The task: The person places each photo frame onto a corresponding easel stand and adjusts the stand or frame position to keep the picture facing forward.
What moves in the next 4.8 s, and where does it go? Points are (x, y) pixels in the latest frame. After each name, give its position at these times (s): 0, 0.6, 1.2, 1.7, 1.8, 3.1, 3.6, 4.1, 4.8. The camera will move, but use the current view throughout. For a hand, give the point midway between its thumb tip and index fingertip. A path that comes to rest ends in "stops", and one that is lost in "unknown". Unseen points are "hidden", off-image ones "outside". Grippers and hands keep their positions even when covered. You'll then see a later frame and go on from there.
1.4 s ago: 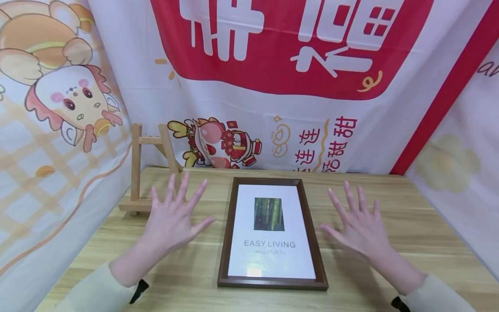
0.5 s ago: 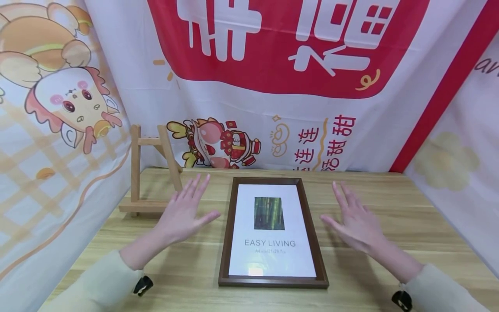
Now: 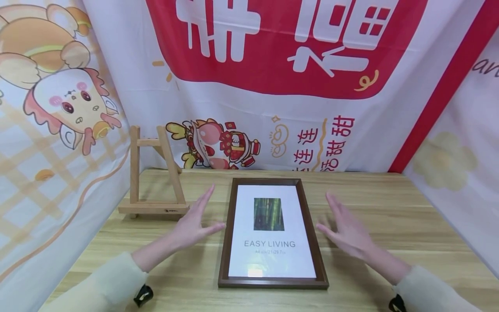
brown wooden photo frame: (270, 229) (270, 229) (270, 229) (270, 229) (269, 229) (271, 220) (267, 208) (250, 196) (223, 185)
left hand: (216, 204) (221, 216) (223, 224) (225, 228) (225, 228) (226, 221) (220, 213) (202, 205) (174, 201)
right hand: (318, 207) (309, 218) (307, 226) (306, 228) (306, 228) (305, 222) (304, 210) (291, 203) (267, 192)

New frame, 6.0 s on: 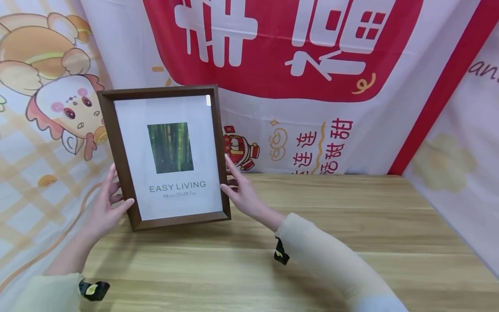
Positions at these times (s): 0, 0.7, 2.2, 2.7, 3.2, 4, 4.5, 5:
brown wooden photo frame: (173, 162) (151, 146) (144, 152) (145, 152) (144, 153) (149, 153) (161, 154) (178, 154)
light wooden easel stand: (149, 177) (149, 177) (149, 177) (149, 177) (152, 185) (154, 183) (166, 183) (184, 187)
left hand: (123, 181) (101, 163) (99, 165) (103, 173) (111, 198) (118, 201) (132, 205) (150, 206)
right hand: (220, 169) (196, 159) (184, 162) (187, 177) (184, 192) (192, 190) (205, 188) (221, 187)

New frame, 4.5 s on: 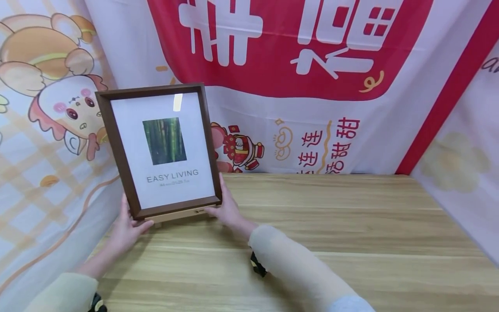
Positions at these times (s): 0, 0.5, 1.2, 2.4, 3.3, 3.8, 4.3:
brown wooden photo frame: (165, 154) (182, 155) (203, 154) (252, 155) (275, 155) stops
light wooden easel stand: (172, 185) (188, 187) (208, 187) (254, 189) (274, 190) stops
left hand: (137, 205) (155, 206) (175, 208) (215, 204) (233, 201) stops
right hand: (209, 189) (225, 187) (245, 189) (288, 197) (308, 203) stops

